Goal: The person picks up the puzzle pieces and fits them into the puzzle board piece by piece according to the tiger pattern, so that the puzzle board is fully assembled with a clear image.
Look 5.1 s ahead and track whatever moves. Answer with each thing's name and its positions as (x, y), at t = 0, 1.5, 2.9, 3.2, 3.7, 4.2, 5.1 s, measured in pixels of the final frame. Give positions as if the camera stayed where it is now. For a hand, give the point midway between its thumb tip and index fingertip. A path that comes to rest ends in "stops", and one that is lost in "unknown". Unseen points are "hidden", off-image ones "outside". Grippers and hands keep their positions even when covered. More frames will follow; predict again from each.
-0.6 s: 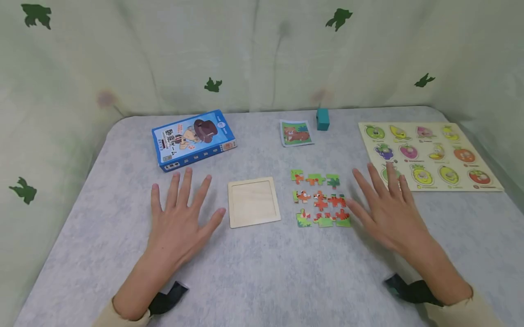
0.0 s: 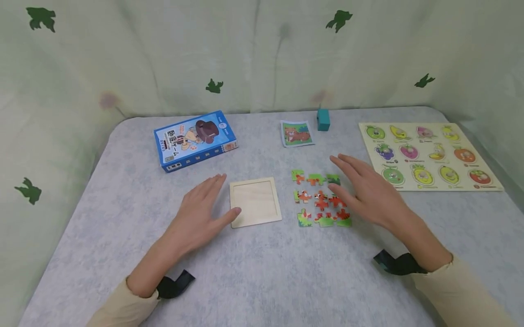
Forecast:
green and orange corner puzzle piece: (298, 176) (298, 176) (296, 176) (296, 176) (293, 177) (285, 178) (271, 184)
left hand: (225, 192) (243, 205) stops
right hand: (323, 173) (291, 175) (292, 177) (292, 177) (289, 178) (281, 180) (266, 185)

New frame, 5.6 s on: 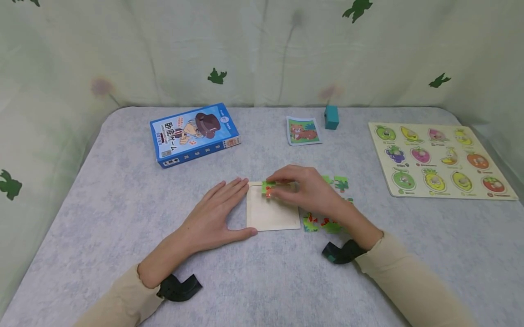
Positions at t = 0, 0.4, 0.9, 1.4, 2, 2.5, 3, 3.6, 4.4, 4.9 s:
green and orange corner puzzle piece: (268, 189) (261, 192) stops
right hand: (262, 189) (256, 191) (254, 193) (253, 194) (252, 195) (252, 195) (250, 195) (257, 196) (279, 188) (293, 184)

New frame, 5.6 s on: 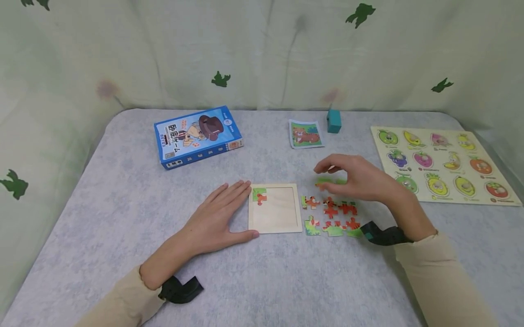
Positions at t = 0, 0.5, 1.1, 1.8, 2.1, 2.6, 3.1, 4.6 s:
green and orange edge puzzle piece: (324, 183) (324, 183) (325, 183) (325, 184) (325, 183) (325, 183) (323, 183) (304, 187)
right hand: (312, 181) (318, 181) (320, 184) (320, 186) (319, 186) (319, 186) (318, 184) (297, 188)

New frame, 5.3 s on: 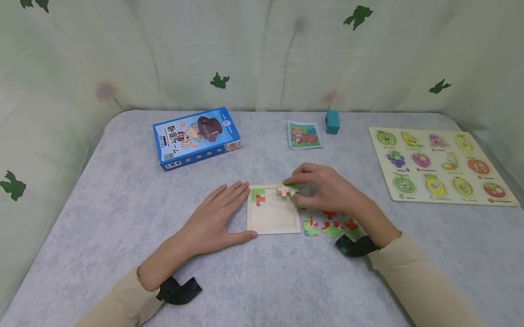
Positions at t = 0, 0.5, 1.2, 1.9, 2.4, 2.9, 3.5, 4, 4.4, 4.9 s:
green and orange edge puzzle piece: (287, 191) (280, 192) (273, 195) stops
right hand: (282, 192) (275, 192) (267, 195) (266, 197) (266, 198) (265, 197) (266, 197) (273, 198) (282, 196) (293, 192)

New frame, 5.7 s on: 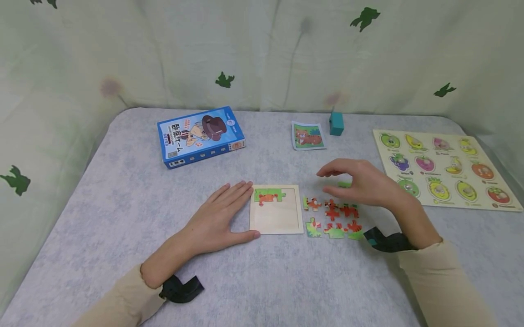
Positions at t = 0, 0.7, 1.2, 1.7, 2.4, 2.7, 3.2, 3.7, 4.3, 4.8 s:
green leafy corner puzzle piece: (345, 185) (345, 185) (345, 185) (345, 185) (347, 189) (347, 188) (346, 188) (346, 186) (340, 185) (331, 186)
right hand: (314, 185) (328, 183) (333, 183) (334, 186) (334, 190) (334, 190) (334, 191) (333, 188) (327, 188) (317, 188)

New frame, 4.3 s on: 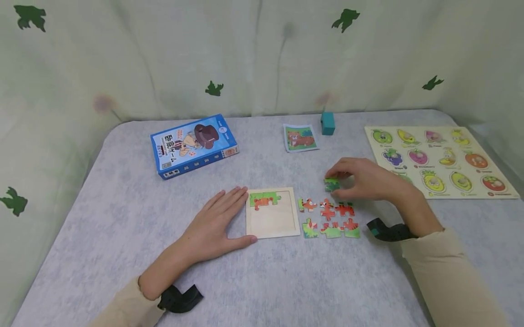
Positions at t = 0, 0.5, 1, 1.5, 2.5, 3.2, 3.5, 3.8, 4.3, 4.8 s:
green leafy corner puzzle piece: (332, 184) (323, 186) (313, 187) (305, 191) (290, 196) (286, 199) stops
right hand: (322, 188) (312, 189) (304, 190) (296, 194) (281, 201) (276, 205) stops

